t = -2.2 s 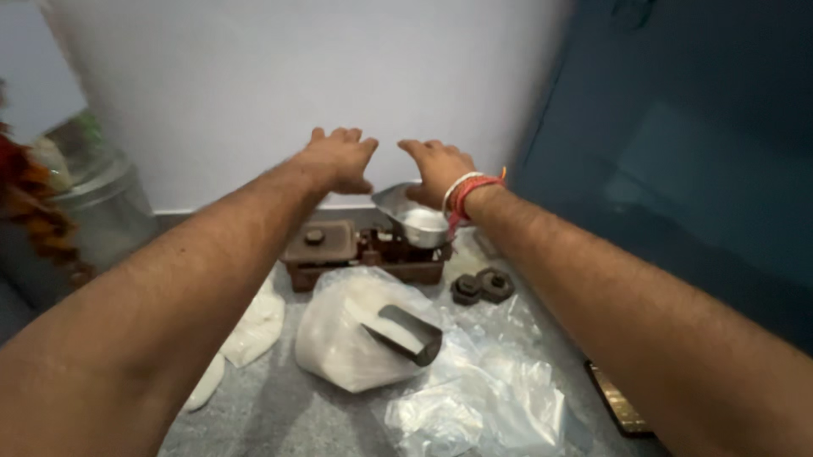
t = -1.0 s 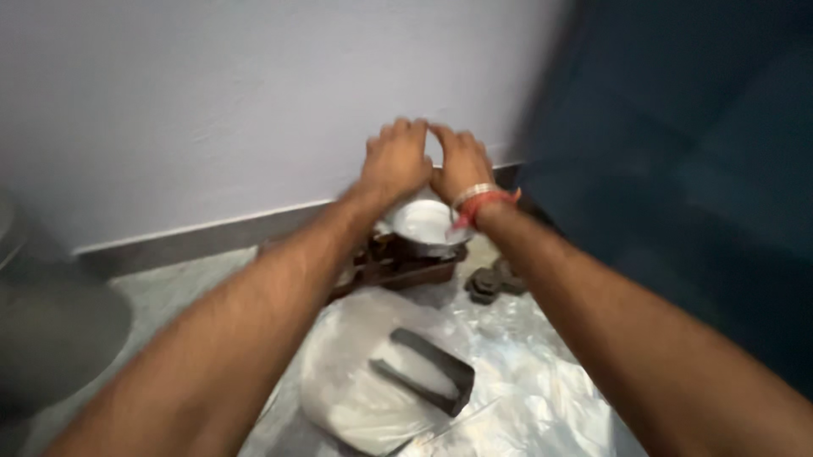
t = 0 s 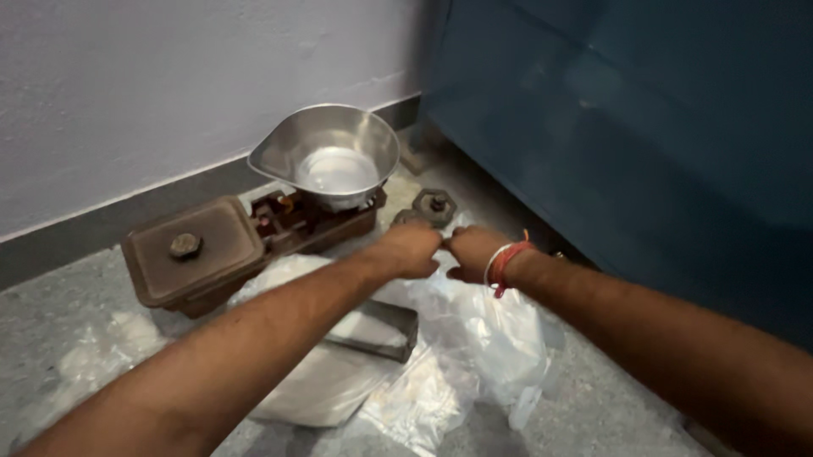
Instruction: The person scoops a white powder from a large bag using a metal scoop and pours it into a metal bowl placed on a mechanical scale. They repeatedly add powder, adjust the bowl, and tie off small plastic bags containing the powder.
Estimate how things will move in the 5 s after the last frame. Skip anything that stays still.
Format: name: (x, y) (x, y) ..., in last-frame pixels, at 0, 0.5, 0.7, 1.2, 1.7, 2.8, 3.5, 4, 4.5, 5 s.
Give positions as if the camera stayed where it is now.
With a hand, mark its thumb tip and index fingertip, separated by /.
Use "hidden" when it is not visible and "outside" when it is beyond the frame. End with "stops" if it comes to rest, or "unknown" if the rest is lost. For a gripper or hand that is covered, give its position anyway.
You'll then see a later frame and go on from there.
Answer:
small clear plastic bag: hidden (448, 326) (443, 333) (449, 315) (430, 262) (425, 64) (412, 82) (404, 102) (444, 104) (405, 107)
left hand: (433, 268)/(432, 255) (421, 304)/(421, 289) (408, 314)/(410, 301) (412, 283)/(424, 277) (426, 216)/(419, 217) (375, 26)/(410, 43) (362, 72)/(349, 52) (342, 73)/(335, 61) (441, 82)/(430, 94) (369, 79)/(364, 85)
right hand: (450, 277)/(438, 252) (446, 315)/(432, 309) (443, 322)/(423, 313) (437, 296)/(439, 282) (442, 233)/(445, 234) (482, 43)/(440, 98) (450, 69)/(447, 80) (449, 66)/(442, 72) (428, 53)/(420, 85) (442, 99)/(437, 91)

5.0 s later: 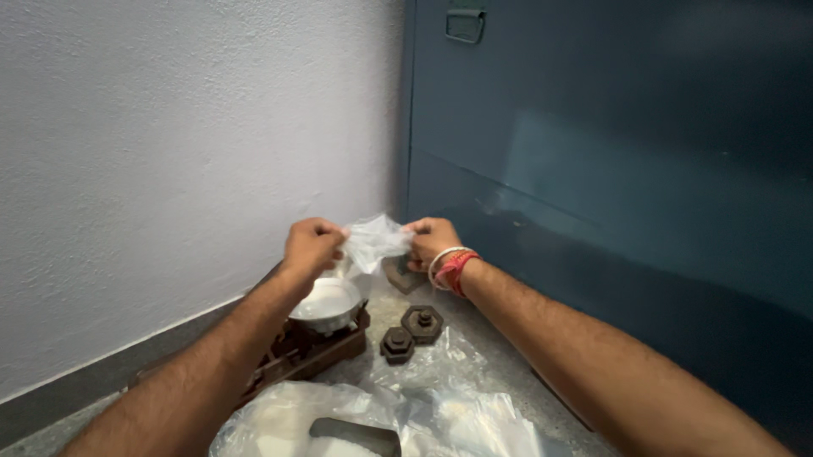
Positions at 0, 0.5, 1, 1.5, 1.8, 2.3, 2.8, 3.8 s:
small clear plastic bag: (376, 248) (377, 259) (371, 262) (368, 258) (341, 288) (269, 378) (261, 391) (281, 364)
metal scoop: (356, 441) (356, 441) (356, 441) (356, 441) (356, 441) (356, 441) (325, 445) (303, 439)
left hand: (346, 233)/(343, 237) (366, 259)/(350, 227) (333, 230)/(331, 218) (333, 234)/(337, 237) (340, 274)/(342, 277) (264, 353)/(259, 354) (265, 372)/(259, 369) (260, 328)/(255, 333)
right hand: (404, 238)/(401, 232) (398, 235)/(399, 230) (413, 246)/(411, 227) (402, 248)/(406, 226) (366, 268)/(370, 251) (318, 373)/(336, 358) outside/(359, 426) outside/(312, 415)

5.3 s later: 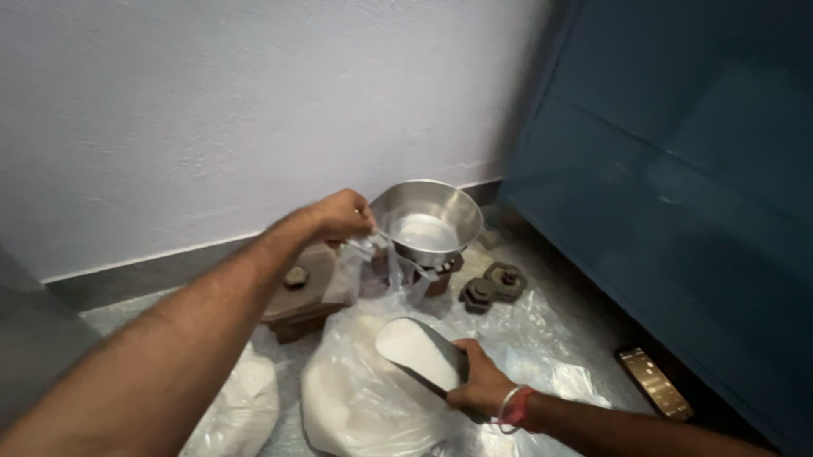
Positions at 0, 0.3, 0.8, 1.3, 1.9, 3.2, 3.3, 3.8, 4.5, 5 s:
small clear plastic bag: (379, 272) (379, 271) (377, 254) (390, 254) (408, 268) (433, 218) (431, 220) stops
metal scoop: (423, 357) (419, 355) (436, 333) (457, 281) (465, 285) (474, 213) (476, 214) (474, 217) (484, 216) (478, 219)
left hand: (371, 230)/(368, 232) (368, 229)/(367, 232) (363, 218)/(367, 212) (380, 218)/(391, 215) (438, 245)/(448, 247) (422, 195)/(439, 176) (416, 201)/(432, 180) (402, 213)/(418, 193) (408, 212)/(409, 192) (406, 238)/(410, 215)
right hand: (446, 400)/(449, 343) (441, 402)/(441, 343) (467, 377)/(461, 327) (477, 322)/(484, 267) (470, 317)/(493, 263) (477, 239)/(489, 198) (475, 241)/(482, 198) (481, 242)/(487, 203) (493, 239)/(506, 194) (485, 249)/(496, 205)

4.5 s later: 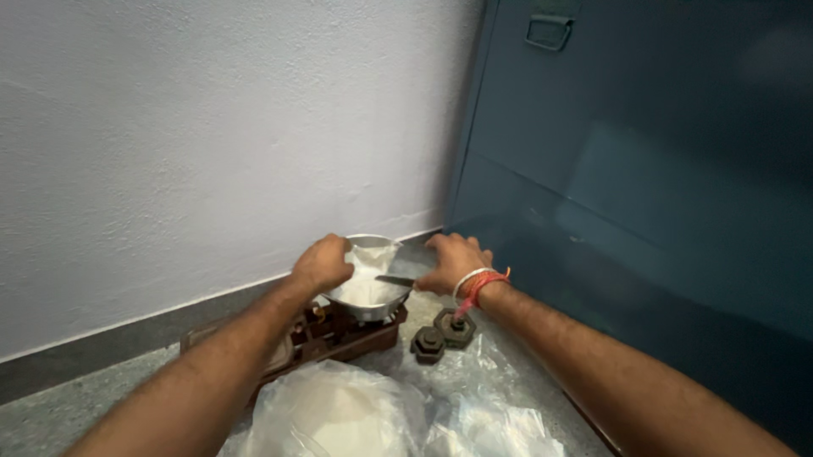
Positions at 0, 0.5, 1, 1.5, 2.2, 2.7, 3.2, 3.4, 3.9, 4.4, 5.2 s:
metal scoop: (409, 268) (403, 272) (405, 270) (375, 376) (372, 422) (346, 436) (334, 438) (332, 431) (336, 420) (347, 407) (372, 355)
left hand: (346, 268)/(347, 248) (346, 293)/(349, 270) (335, 268)/(335, 252) (311, 360)/(308, 350) (290, 430)/(271, 442) (277, 446)/(269, 426) (303, 425)/(309, 421) (299, 417)/(303, 415) (268, 411)/(255, 410) (266, 410)/(256, 405) (296, 373)/(293, 364)
right hand: (420, 289)/(431, 245) (414, 298)/(422, 256) (411, 285)/(429, 243) (397, 396)/(380, 343) (408, 441)/(394, 393) outside/(372, 406) outside/(348, 415) outside/(351, 408) outside/(362, 395) (374, 451)/(370, 380) (407, 393)/(401, 330)

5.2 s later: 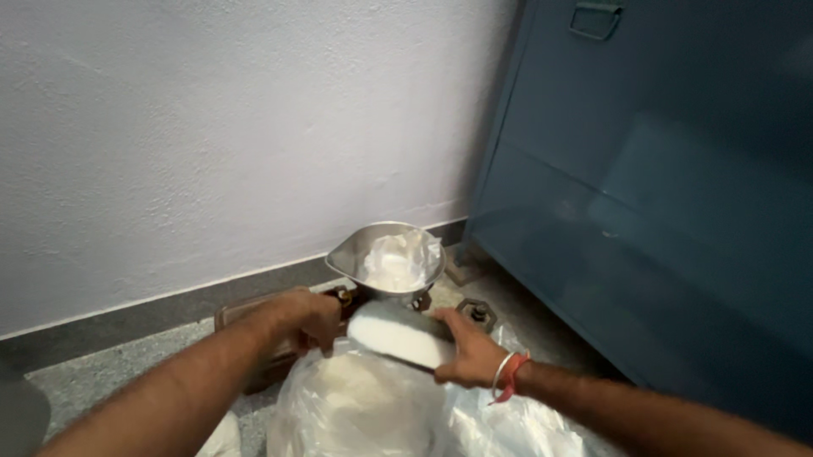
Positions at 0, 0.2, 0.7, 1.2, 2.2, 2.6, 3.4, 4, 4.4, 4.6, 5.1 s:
metal scoop: (403, 339) (423, 293) (450, 251) (453, 253) (441, 256) (444, 254) (446, 251) (446, 249) (447, 250) (446, 248) (455, 268)
left hand: (326, 352)/(323, 344) (342, 321)/(337, 318) (384, 263)/(377, 243) (388, 275)/(388, 260) (380, 270)/(378, 250) (374, 274)/(381, 241) (382, 276)/(384, 243) (381, 270)/(381, 241) (379, 269)/(380, 241) (377, 268)/(375, 244) (374, 268)/(372, 242)
right hand: (437, 377)/(431, 315) (457, 331)/(456, 279) (463, 282)/(474, 231) (456, 282)/(466, 231) (446, 285)/(451, 235) (448, 283)/(454, 232) (453, 281)/(455, 232) (449, 276)/(457, 228) (451, 277)/(460, 228) (453, 278)/(461, 228) (458, 293)/(486, 257)

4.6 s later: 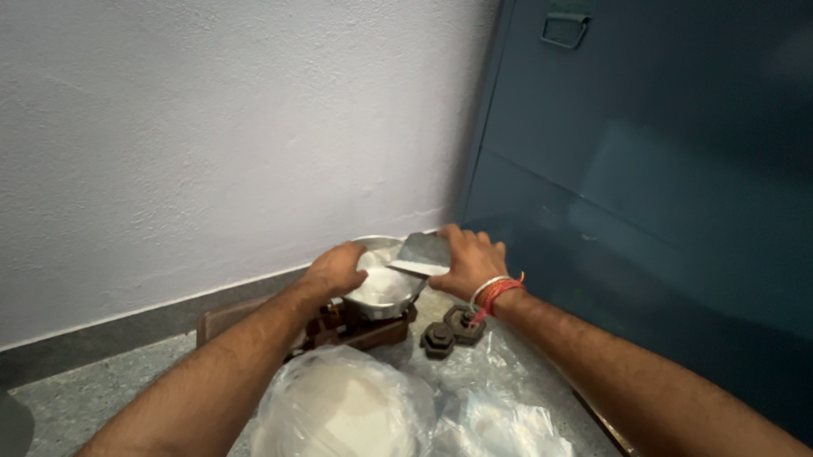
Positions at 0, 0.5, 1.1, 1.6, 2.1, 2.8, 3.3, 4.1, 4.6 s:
small clear plastic bag: (384, 274) (381, 277) (378, 275) (388, 272) (390, 272) (388, 274) (391, 277) (388, 267) (404, 223)
metal scoop: (423, 255) (434, 274) (428, 298) (401, 391) (378, 415) (388, 411) (388, 411) (388, 411) hidden
left hand: (363, 275)/(362, 251) (361, 275)/(359, 249) (358, 268)/(353, 246) (363, 261)/(353, 246) (364, 269)/(352, 253) (360, 264)/(350, 247) (370, 286)/(371, 276) (370, 223)/(373, 214) (393, 149)/(405, 140)
right hand: (435, 283)/(444, 235) (442, 298)/(470, 262) (447, 328)/(461, 280) (432, 416)/(424, 356) (395, 423)/(388, 377) (430, 293)/(430, 265) (423, 286)/(416, 255) (410, 219)/(408, 218) (443, 153)/(441, 165)

